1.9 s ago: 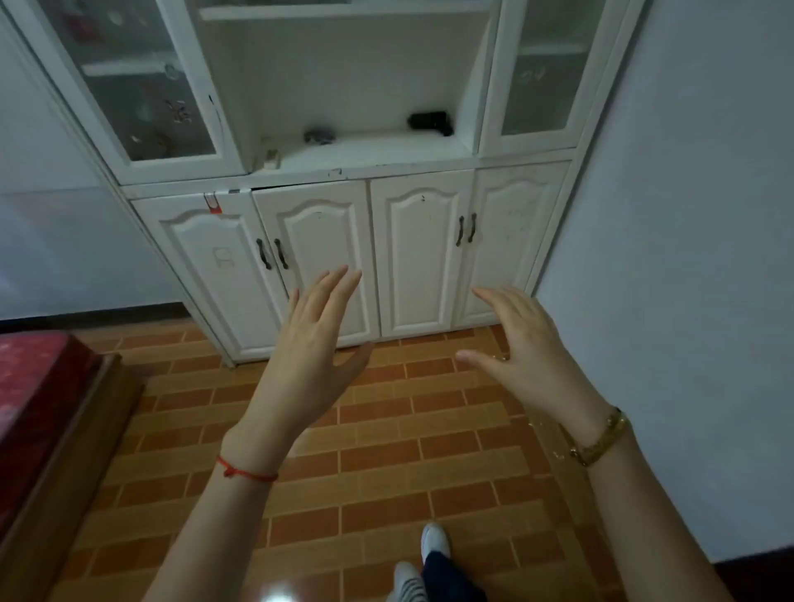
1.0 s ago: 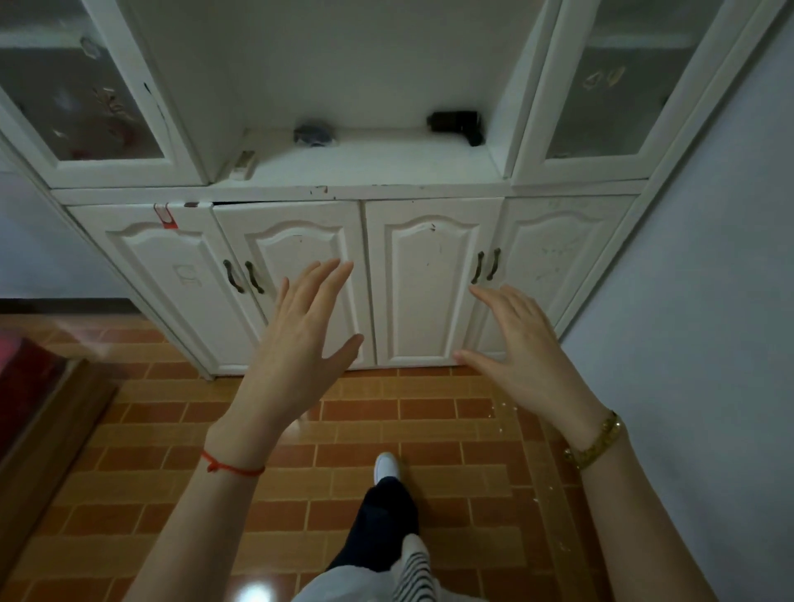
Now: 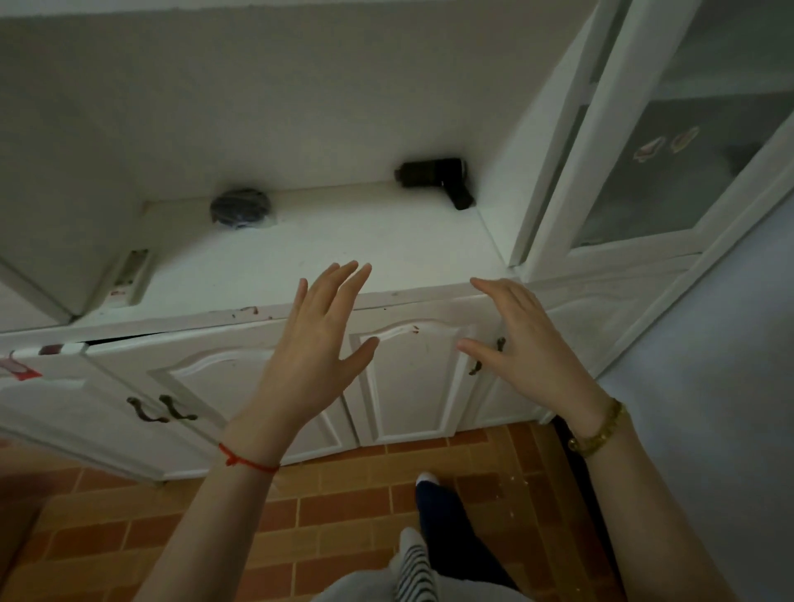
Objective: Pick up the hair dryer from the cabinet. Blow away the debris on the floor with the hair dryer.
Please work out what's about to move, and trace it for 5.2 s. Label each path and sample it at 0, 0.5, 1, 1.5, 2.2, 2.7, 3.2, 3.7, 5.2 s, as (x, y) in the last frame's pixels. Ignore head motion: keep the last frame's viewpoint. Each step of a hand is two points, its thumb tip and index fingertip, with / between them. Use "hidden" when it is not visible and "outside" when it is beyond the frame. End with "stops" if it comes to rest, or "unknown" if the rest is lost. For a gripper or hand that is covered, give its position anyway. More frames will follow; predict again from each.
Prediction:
black handheld hair dryer: (439, 174) (439, 174) (439, 174) (438, 171) (421, 160) (423, 165) (462, 183) (575, 232) outside
left hand: (376, 337)/(365, 266) (392, 243)/(377, 187) (395, 209)/(380, 159) (393, 205)/(380, 161) (386, 162)/(363, 165) (391, 144)/(387, 152) (419, 160)/(427, 167) (533, 200)/(535, 206) (759, 442)/(752, 448)
right hand: (455, 339)/(473, 275) (452, 229)/(460, 188) (446, 190)/(456, 168) (446, 191)/(461, 184) (433, 187)/(441, 171) (434, 196)/(449, 178) (462, 189)/(447, 204) (572, 246)/(559, 254) outside/(786, 525)

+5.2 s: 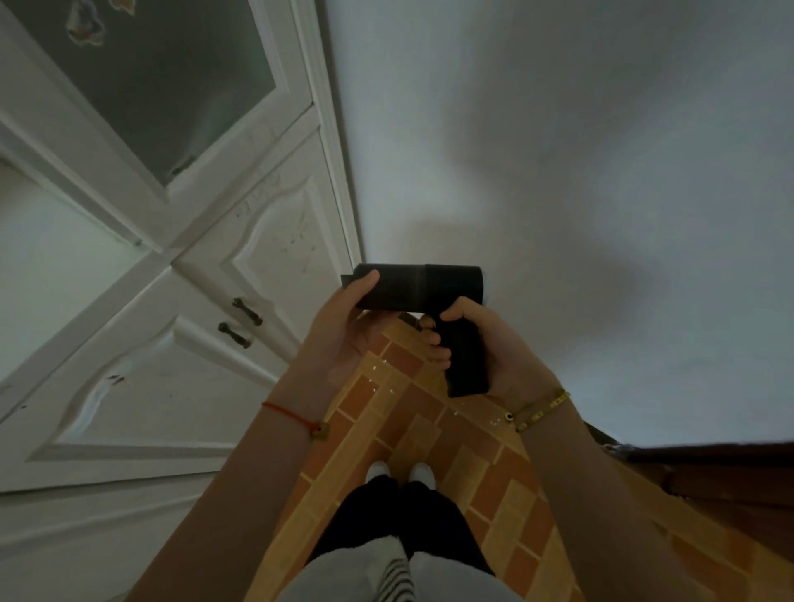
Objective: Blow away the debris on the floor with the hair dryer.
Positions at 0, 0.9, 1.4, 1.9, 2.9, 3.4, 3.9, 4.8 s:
black handheld hair dryer: (432, 290) (399, 348) (396, 364) (393, 372) (383, 383) (382, 375) (383, 370) (395, 360)
left hand: (380, 279)/(388, 281) (379, 348)/(379, 343) (378, 365)/(379, 360) (375, 374)/(377, 370) (373, 408)/(360, 384) stops
right hand: (432, 320)/(428, 327) (400, 359)/(400, 363) (397, 374)/(397, 376) (391, 379)/(394, 383) (379, 391)/(383, 386) (376, 383)/(382, 373) (377, 377)/(384, 370) (390, 367)/(396, 363)

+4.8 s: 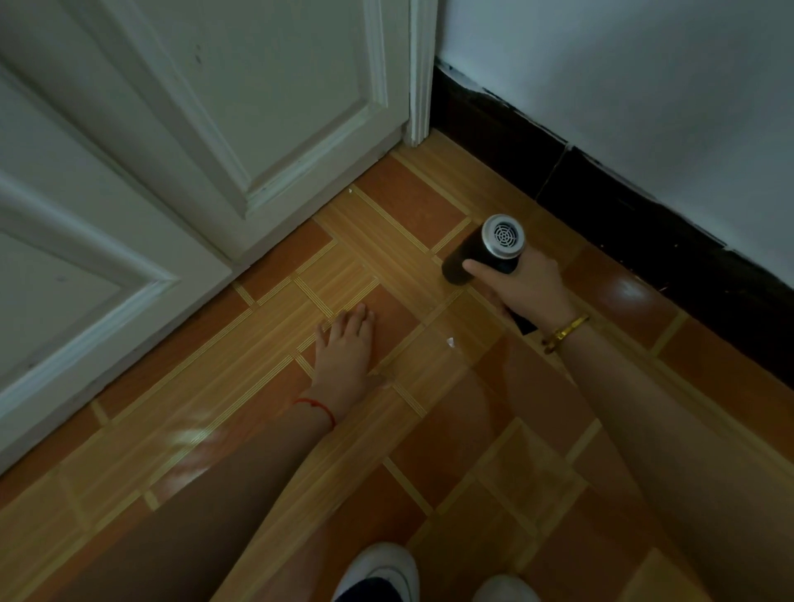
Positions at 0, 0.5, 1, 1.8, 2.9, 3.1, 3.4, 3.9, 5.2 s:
black handheld hair dryer: (486, 247) (496, 309) (506, 336) (756, 412) (753, 461) (742, 476) outside outside outside
left hand: (390, 378)/(369, 304) (390, 378)/(368, 306) (417, 381)/(411, 304) (589, 453)/(610, 376) (599, 454)/(616, 384) (602, 460)/(625, 390) (627, 484)/(656, 409) (670, 524)/(711, 452) (704, 549)/(750, 479)
right hand: (466, 264)/(485, 260) (475, 328)/(494, 305) (485, 354)/(504, 313) (720, 415)/(758, 405) (725, 468)/(743, 461) (713, 485)/(726, 474) (783, 514)/outside outside outside

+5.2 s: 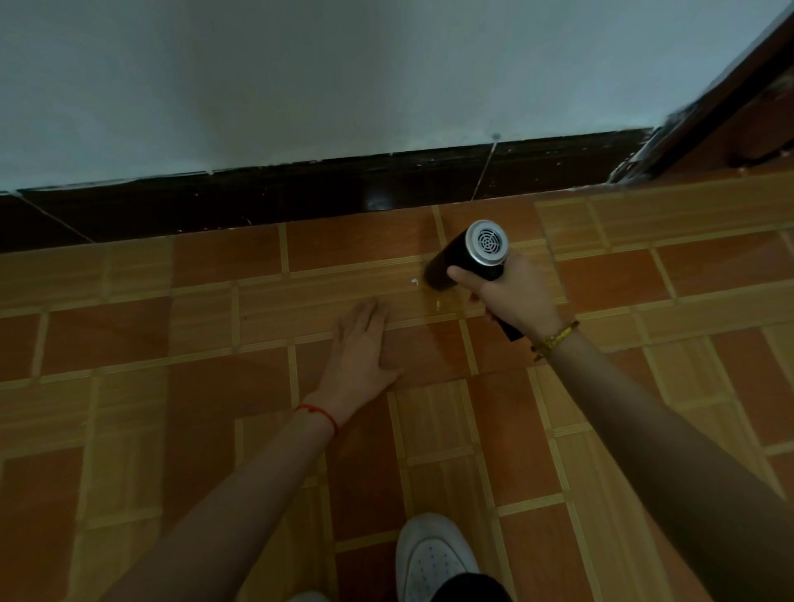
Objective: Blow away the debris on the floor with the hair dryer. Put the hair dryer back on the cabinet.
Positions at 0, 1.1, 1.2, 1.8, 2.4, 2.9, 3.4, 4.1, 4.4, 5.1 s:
black handheld hair dryer: (470, 253) (478, 264) (488, 258) (419, 276) (325, 297) (267, 313) (213, 312) hidden hidden hidden
left hand: (403, 364)/(384, 297) (369, 372)/(341, 307) (364, 372)/(336, 308) (347, 338)/(318, 306) (265, 305)/(276, 302) (198, 329)/(214, 323) (143, 337)/(159, 328) unknown
right hand: (452, 270)/(472, 254) (451, 275)/(482, 260) (461, 269)/(488, 263) (401, 291)/(415, 293) (324, 296)/(333, 339) (261, 314)/(268, 351) (213, 310)/(230, 360) unknown

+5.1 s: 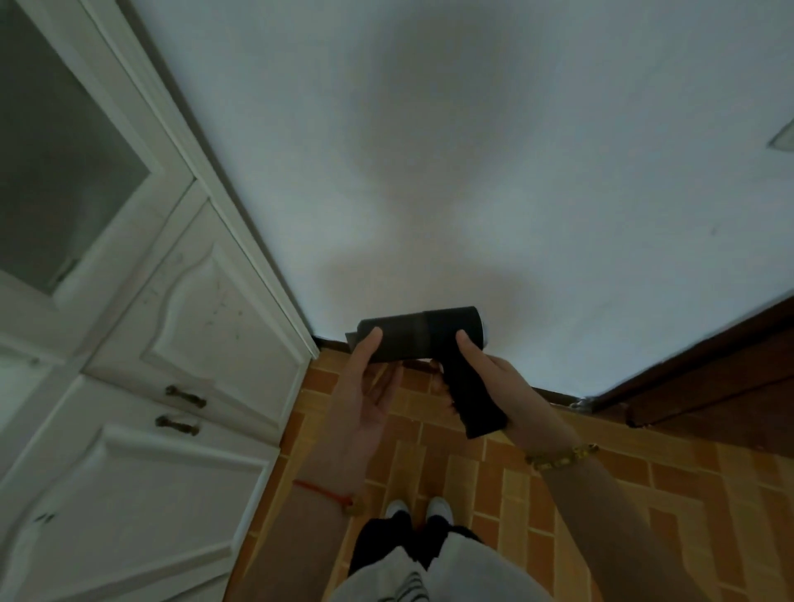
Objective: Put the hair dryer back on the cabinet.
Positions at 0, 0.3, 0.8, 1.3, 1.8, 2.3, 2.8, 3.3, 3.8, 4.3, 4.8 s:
black handheld hair dryer: (432, 335) (425, 344) (376, 349) (260, 417) outside outside outside outside outside outside outside
left hand: (387, 340)/(383, 335) (376, 349)/(374, 344) (320, 365)/(325, 364) (181, 465)/(201, 451) outside outside outside outside outside outside outside
right hand: (452, 339)/(437, 372) (448, 357)/(432, 379) (418, 380)/(405, 389) (311, 438)/(306, 443) (42, 493)/(66, 499) outside outside outside outside outside outside

